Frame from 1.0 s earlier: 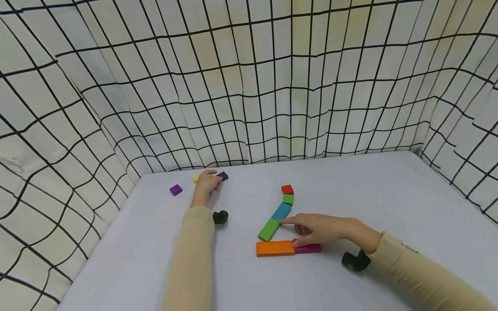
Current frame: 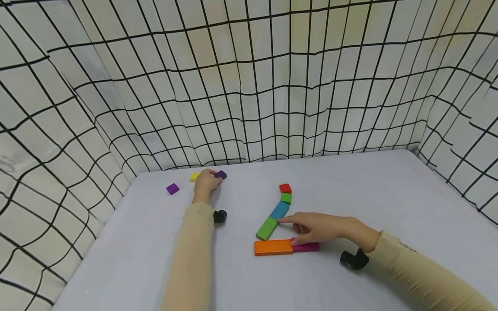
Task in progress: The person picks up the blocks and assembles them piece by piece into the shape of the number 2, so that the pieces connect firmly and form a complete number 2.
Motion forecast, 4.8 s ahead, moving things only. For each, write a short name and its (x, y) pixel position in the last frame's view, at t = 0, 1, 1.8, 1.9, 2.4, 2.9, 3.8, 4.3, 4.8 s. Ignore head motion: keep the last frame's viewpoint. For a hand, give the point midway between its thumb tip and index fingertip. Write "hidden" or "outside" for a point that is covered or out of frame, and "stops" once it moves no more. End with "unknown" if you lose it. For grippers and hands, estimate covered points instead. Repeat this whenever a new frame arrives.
small dark purple block: (220, 175) (233, 169) (251, 170) (252, 171) (258, 171) (266, 173) (271, 178) (274, 180) (274, 182)
left hand: (210, 177) (222, 171) (239, 171) (242, 171) (247, 172) (254, 173) (260, 179) stops

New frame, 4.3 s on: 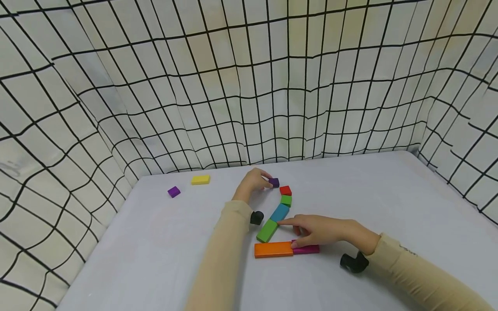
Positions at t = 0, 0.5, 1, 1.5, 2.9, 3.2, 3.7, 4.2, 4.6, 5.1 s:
left hand: (262, 182) (262, 183) (265, 183) (266, 183) (263, 177) (262, 174) (254, 169) (230, 165) (209, 166) (198, 173)

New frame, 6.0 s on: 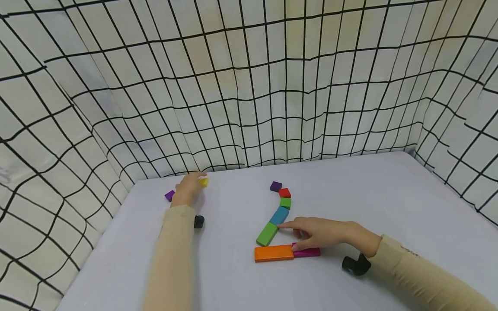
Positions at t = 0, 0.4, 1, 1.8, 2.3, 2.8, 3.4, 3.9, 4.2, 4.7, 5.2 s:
yellow rectangular block: (203, 182) (203, 184) (204, 184) (217, 179) (226, 179) (233, 181) (247, 181) (255, 183) (259, 183) (262, 184) (265, 185)
left hand: (192, 179) (192, 182) (196, 181) (211, 179) (218, 178) (226, 180) (239, 180) (247, 181) (251, 181) (253, 182) (256, 184)

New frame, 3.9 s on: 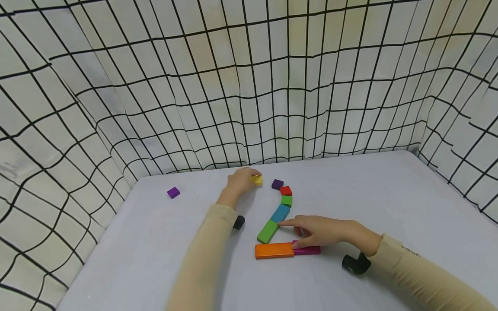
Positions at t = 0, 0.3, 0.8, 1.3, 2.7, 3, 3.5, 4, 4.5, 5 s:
yellow rectangular block: (257, 181) (260, 181) (264, 182) (266, 183) (266, 183) (262, 185) stops
left hand: (249, 179) (252, 179) (255, 180) (257, 182) (258, 182) (256, 178) (242, 167) (220, 164) (189, 166) (163, 178)

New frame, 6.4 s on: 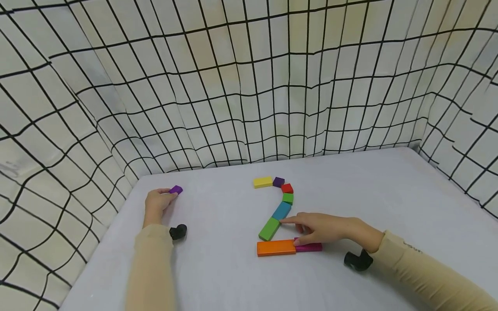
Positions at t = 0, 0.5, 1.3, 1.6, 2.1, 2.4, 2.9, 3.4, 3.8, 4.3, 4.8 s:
small bright purple block: (177, 190) (178, 186) (190, 180) (199, 179) (212, 178) (221, 177) (232, 176) (239, 179) (242, 181) (245, 183) (247, 184)
left hand: (164, 194) (166, 189) (177, 181) (186, 180) (200, 179) (209, 179) (220, 178) (227, 181) (230, 182) (234, 184) (235, 184)

